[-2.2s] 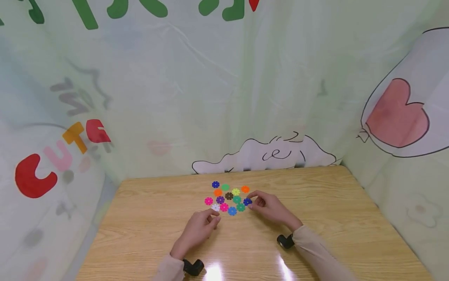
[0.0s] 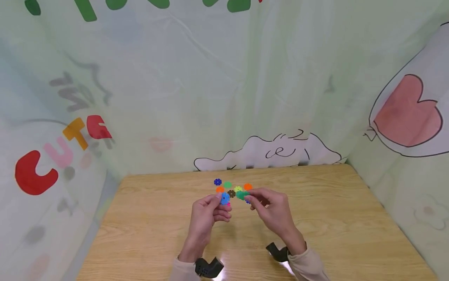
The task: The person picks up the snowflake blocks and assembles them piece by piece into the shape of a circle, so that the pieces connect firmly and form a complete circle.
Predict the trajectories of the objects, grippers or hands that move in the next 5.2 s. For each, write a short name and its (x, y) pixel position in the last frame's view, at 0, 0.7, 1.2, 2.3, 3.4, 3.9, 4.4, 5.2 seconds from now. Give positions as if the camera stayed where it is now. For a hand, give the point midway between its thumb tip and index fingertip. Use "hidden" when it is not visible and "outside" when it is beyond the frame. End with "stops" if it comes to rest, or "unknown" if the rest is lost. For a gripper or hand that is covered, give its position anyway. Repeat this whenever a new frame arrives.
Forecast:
green snowflake block: (243, 195) (241, 195) (239, 199) (227, 195) (231, 195) (238, 199) stops
dark blue snowflake block: (248, 201) (248, 201) (248, 201) (248, 201) (250, 183) (250, 196) (247, 201) (245, 199)
left hand: (236, 198) (240, 201) (239, 202) (230, 197) (234, 202) (237, 206) stops
right hand: (256, 197) (253, 197) (251, 201) (260, 186) (260, 183) (261, 194) (258, 200) (256, 196)

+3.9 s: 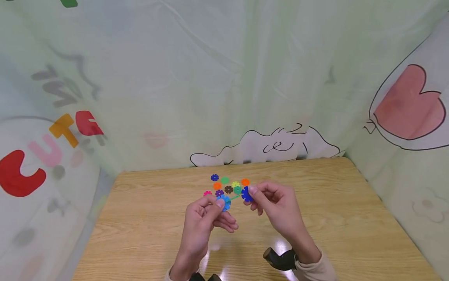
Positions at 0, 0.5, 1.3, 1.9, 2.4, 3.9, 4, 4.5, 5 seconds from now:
light blue snowflake block: (224, 203) (225, 205) (224, 203) (231, 226) (218, 215) (222, 214) (224, 215) (223, 218) (223, 220)
green snowflake block: (234, 197) (235, 201) (234, 199) (233, 215) (217, 205) (222, 203) (223, 204) (223, 206) (222, 208)
dark blue snowflake block: (248, 194) (244, 199) (243, 197) (236, 205) (216, 194) (223, 194) (224, 194) stops
left hand: (234, 204) (236, 207) (235, 204) (243, 207) (227, 196) (231, 193) stops
right hand: (259, 192) (256, 198) (254, 193) (244, 199) (255, 184) (244, 184) stops

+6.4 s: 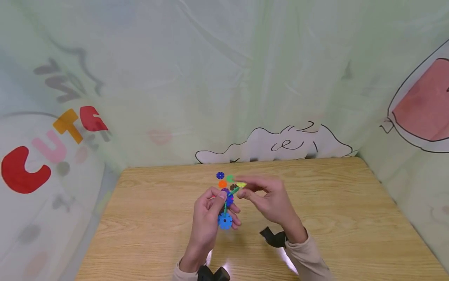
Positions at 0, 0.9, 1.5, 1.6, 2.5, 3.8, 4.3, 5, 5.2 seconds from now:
light blue snowflake block: (225, 221) (222, 226) (228, 217) (228, 216) (221, 221) (228, 227) (229, 229) (225, 230) (224, 230)
green snowflake block: (226, 209) (222, 214) (225, 206) (225, 205) (217, 211) (224, 216) (226, 218) (221, 221) (219, 220)
dark blue snowflake block: (229, 200) (226, 204) (224, 197) (225, 196) (216, 200) (225, 204) (228, 206) (222, 208) (220, 207)
green snowflake block: (234, 192) (232, 195) (228, 187) (227, 186) (218, 189) (227, 194) (231, 196) (225, 199) (223, 198)
orange snowflake block: hidden (249, 187) (252, 189) (253, 189) (239, 180) (236, 184) (237, 182) (230, 189) (229, 189)
left hand: (237, 196) (231, 198) (232, 193) (231, 193) (223, 198) (231, 202) (234, 203) (229, 204) (227, 203)
right hand: (250, 186) (260, 184) (262, 189) (263, 190) (250, 177) (248, 182) (250, 181) (244, 191) (243, 191)

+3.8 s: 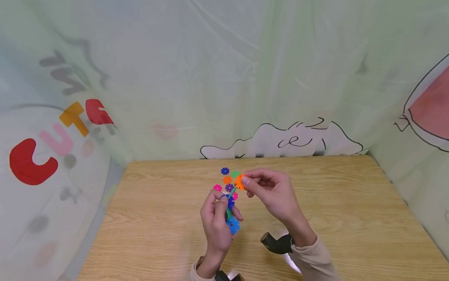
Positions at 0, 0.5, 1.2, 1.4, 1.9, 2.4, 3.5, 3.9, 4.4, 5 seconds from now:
light blue snowflake block: (233, 226) (234, 228) (230, 229) (229, 228) (227, 225) (225, 227) (225, 226) (238, 210) (239, 200) (246, 197)
green snowflake block: (229, 214) (231, 216) (226, 219) (224, 218) (224, 213) (220, 218) (219, 218) (228, 206) (229, 199) (236, 197)
dark blue snowflake block: (230, 202) (233, 204) (227, 206) (225, 205) (224, 202) (218, 207) (214, 207) (219, 202) (220, 198) (226, 197)
green snowflake block: (232, 192) (236, 194) (230, 196) (228, 196) (228, 192) (219, 196) (214, 196) (216, 192) (215, 189) (219, 189)
orange snowflake block: (241, 182) (243, 180) (235, 187) (234, 187) (235, 184) (224, 184) (216, 185) (212, 183) stops
pink snowflake block: (235, 196) (235, 196) (235, 196) (235, 196) (235, 196) (235, 196) (237, 193) (236, 180) (243, 178) (246, 183)
left hand: (236, 200) (239, 201) (234, 202) (233, 201) (230, 200) (225, 198) (222, 192) (223, 187) (222, 184) (225, 183)
right hand: (254, 180) (256, 179) (250, 189) (249, 189) (257, 171) (242, 189) (247, 194) (252, 180) (259, 183) (260, 189)

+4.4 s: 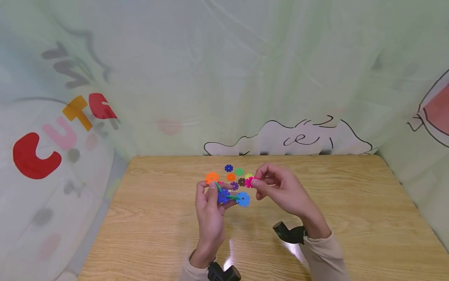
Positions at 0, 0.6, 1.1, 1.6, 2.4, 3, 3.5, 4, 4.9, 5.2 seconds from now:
light blue snowflake block: (243, 199) (250, 197) (248, 213) (262, 226) (265, 237) (259, 244) (255, 245) (257, 245) (261, 241) (257, 235)
green snowflake block: (233, 198) (239, 196) (238, 211) (252, 222) (254, 231) (249, 234) (246, 234) (246, 235) (250, 234) (246, 228)
dark blue snowflake block: (223, 197) (230, 196) (227, 208) (240, 219) (242, 224) (239, 224) (237, 225) (236, 225) (240, 226) (235, 222)
green snowflake block: (219, 187) (223, 188) (221, 199) (234, 207) (238, 211) (236, 212) (234, 211) (234, 212) (237, 213) (232, 209)
orange snowflake block: (212, 179) (215, 179) (216, 188) (229, 196) (236, 199) (238, 199) (236, 198) (237, 199) (237, 200) (230, 197)
pink snowflake block: (250, 182) (253, 188) (252, 185) (241, 184) (245, 186) (245, 187) (244, 185) (246, 188) (244, 187) (234, 185)
left hand: (226, 183) (229, 182) (228, 192) (240, 199) (245, 201) (247, 201) (246, 201) (245, 202) (245, 201) (238, 198)
right hand: (263, 183) (265, 188) (263, 187) (251, 184) (255, 185) (256, 187) (257, 182) (256, 185) (255, 176) (258, 166)

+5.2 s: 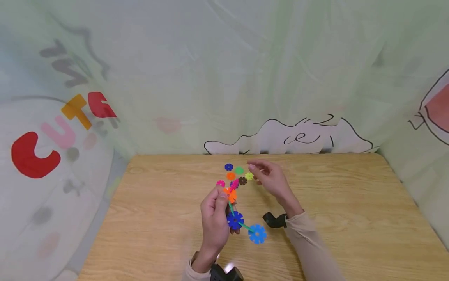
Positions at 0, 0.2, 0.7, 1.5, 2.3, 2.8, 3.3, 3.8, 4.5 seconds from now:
light blue snowflake block: (257, 234) (256, 233) (251, 234) (250, 237) (252, 243) (250, 242) (251, 236) (255, 235) (251, 225)
green snowflake block: (246, 227) (245, 226) (241, 227) (241, 229) (242, 235) (239, 234) (242, 229) (245, 231) (240, 223)
orange snowflake block: (230, 196) (230, 195) (228, 195) (231, 196) (233, 200) (230, 200) (231, 198) (229, 205) (219, 203)
pink snowflake block: (234, 186) (234, 184) (232, 185) (234, 186) (236, 190) (233, 190) (234, 189) (231, 194) (219, 192)
white snowflake block: hidden hidden hidden (252, 168) (243, 182) (240, 182) (240, 180) (233, 185) (222, 182)
left hand: (238, 198) (238, 196) (231, 197) (239, 196) (241, 199) (239, 198) (236, 196) (241, 189) (231, 187)
right hand: (259, 165) (247, 181) (244, 196) (263, 167) (258, 181) (256, 183) (255, 180) (247, 182) (242, 186)

